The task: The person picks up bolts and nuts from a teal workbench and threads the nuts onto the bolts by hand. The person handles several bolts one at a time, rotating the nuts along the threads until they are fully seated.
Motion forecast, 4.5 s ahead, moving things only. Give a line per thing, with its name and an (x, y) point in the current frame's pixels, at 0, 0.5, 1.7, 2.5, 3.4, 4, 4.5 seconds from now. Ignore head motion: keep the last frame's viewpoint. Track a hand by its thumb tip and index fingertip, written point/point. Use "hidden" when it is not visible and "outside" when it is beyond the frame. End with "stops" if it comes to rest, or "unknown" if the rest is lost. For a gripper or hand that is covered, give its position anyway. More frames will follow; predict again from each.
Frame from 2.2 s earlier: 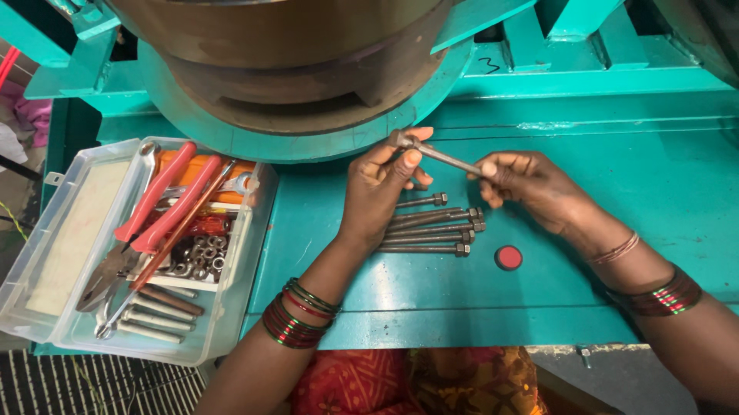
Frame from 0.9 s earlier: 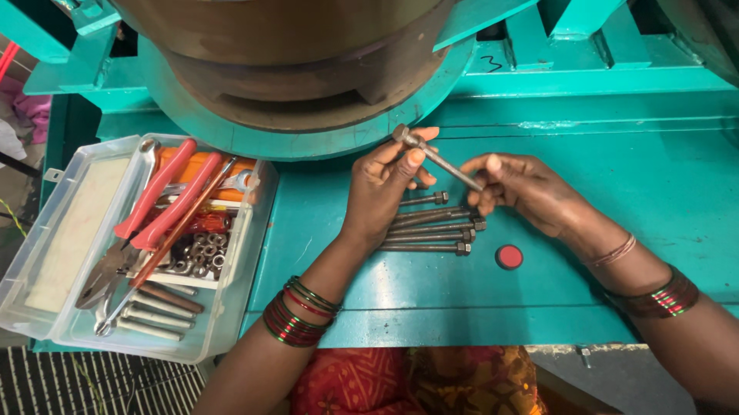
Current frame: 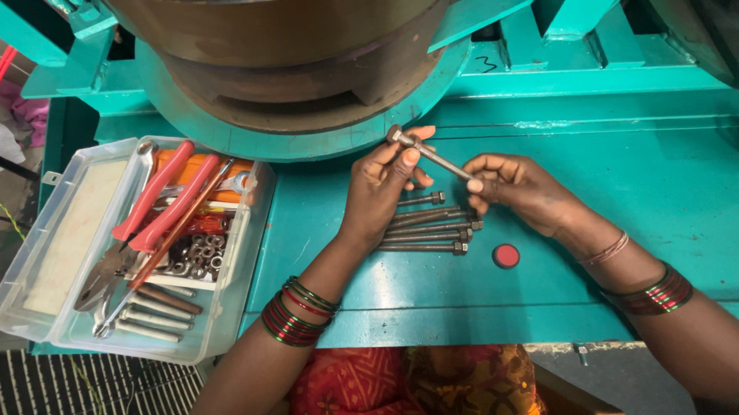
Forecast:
long steel hex bolt: (434, 157) (435, 159) (433, 167) (437, 166) (435, 164) (438, 175) (438, 166)
steel hex nut: (406, 139) (411, 140) (416, 153) (427, 155) (427, 154) (431, 164) (430, 156)
left hand: (415, 152)/(430, 131) (411, 148)/(429, 127) (415, 150)/(438, 129) (397, 155)/(436, 118) (398, 151)/(429, 133) (415, 159)/(432, 136) (409, 156)/(431, 128)
right hand: (474, 181)/(461, 182) (475, 170)/(461, 188) (466, 201)/(456, 207) (463, 201)/(451, 212) (463, 200)/(452, 215) (463, 207)/(448, 214) (474, 196)/(457, 203)

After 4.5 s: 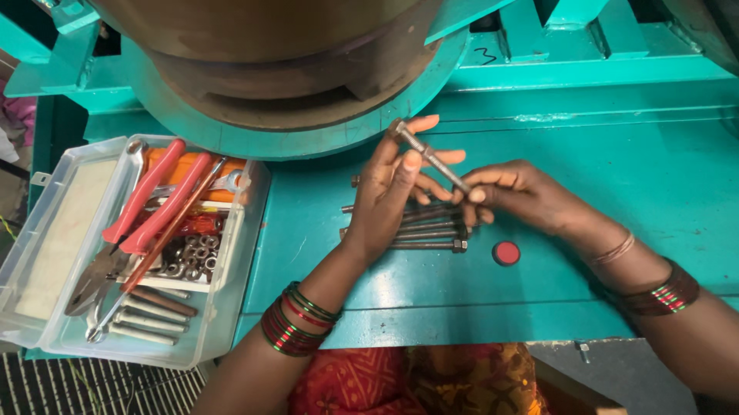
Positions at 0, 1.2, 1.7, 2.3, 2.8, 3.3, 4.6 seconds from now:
long steel hex bolt: (436, 163) (458, 173) (459, 170) (461, 167) (461, 166) (459, 165) (460, 160)
steel hex nut: (427, 153) (454, 171) (453, 168) (458, 167) (462, 166) (467, 165) (470, 160)
left hand: (406, 154)/(428, 124) (436, 171)/(435, 158) (434, 169)/(431, 157) (436, 169)/(432, 157) (436, 169)/(430, 155) (436, 167)/(430, 155) (428, 161)/(422, 151)
right hand: (473, 193)/(455, 200) (483, 187)/(466, 173) (488, 182)/(469, 165) (488, 185)/(477, 191) (491, 181)/(478, 186) (491, 186)/(476, 190) (494, 168)/(484, 146)

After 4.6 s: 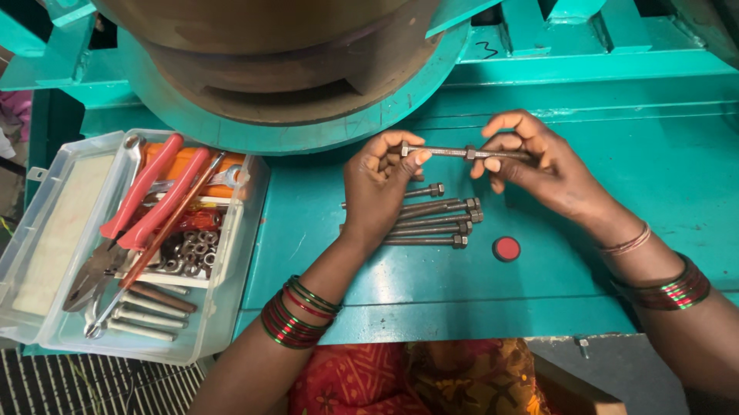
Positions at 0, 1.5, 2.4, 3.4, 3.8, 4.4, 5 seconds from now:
right hand: (494, 161)/(485, 139) (500, 164)/(492, 174) (502, 161)/(484, 142) (502, 164)/(482, 145) (506, 157)/(489, 133) (484, 155)/(462, 160) (495, 165)/(478, 129)

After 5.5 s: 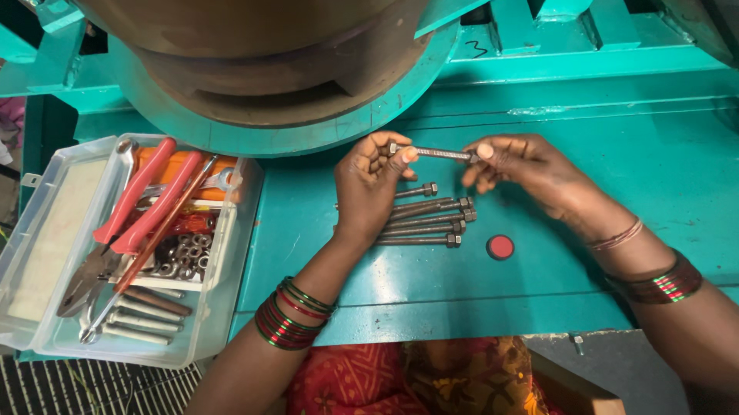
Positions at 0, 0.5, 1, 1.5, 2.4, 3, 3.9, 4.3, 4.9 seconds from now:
right hand: (480, 151)/(461, 156) (476, 167)/(463, 156) (483, 170)/(469, 144) (481, 150)/(458, 155) (473, 164)/(461, 158) (482, 166)/(470, 147) (472, 167)/(458, 169) (475, 163)/(460, 162) (485, 159)/(465, 152)

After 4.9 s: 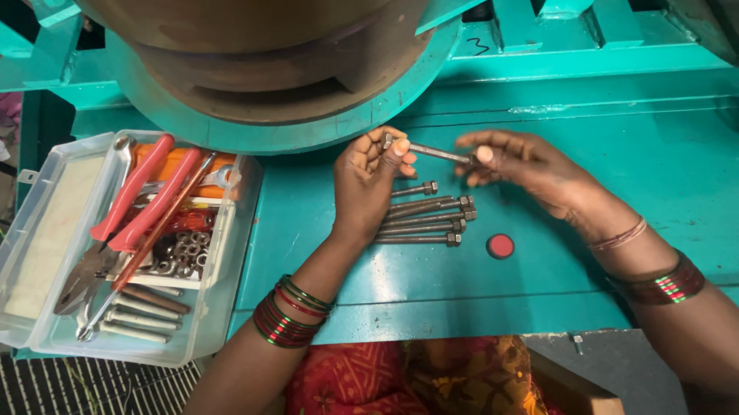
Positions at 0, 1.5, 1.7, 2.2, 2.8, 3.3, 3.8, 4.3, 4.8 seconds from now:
long steel hex bolt: (438, 153) (434, 154) (435, 148) (445, 168) (442, 164) (439, 165) stops
left hand: (405, 142)/(406, 139) (398, 139)/(401, 137) (398, 139)/(403, 140) (440, 180)/(435, 167) (427, 168)/(428, 160) stops
right hand: (484, 156)/(465, 150) (472, 156)/(454, 166) (478, 160)/(467, 148) (473, 164)/(462, 151) (475, 166)/(462, 150) (472, 181)/(458, 156) (471, 167)/(460, 150) (463, 167)/(451, 161) (462, 174)/(455, 163)

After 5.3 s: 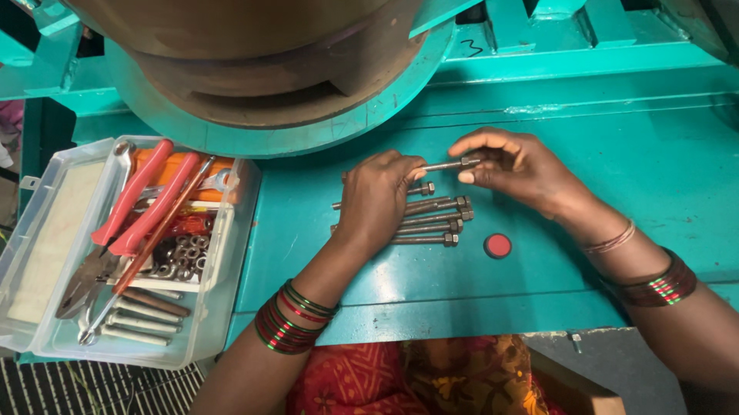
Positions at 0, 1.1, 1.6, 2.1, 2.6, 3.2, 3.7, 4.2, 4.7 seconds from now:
right hand: (467, 177)/(454, 157) (465, 173)/(457, 158) (471, 173)/(461, 145) (465, 164)/(450, 158) (463, 172)/(454, 162) (472, 167)/(459, 150) (463, 171)/(452, 161) (464, 173)/(456, 163) (472, 167)/(461, 141)

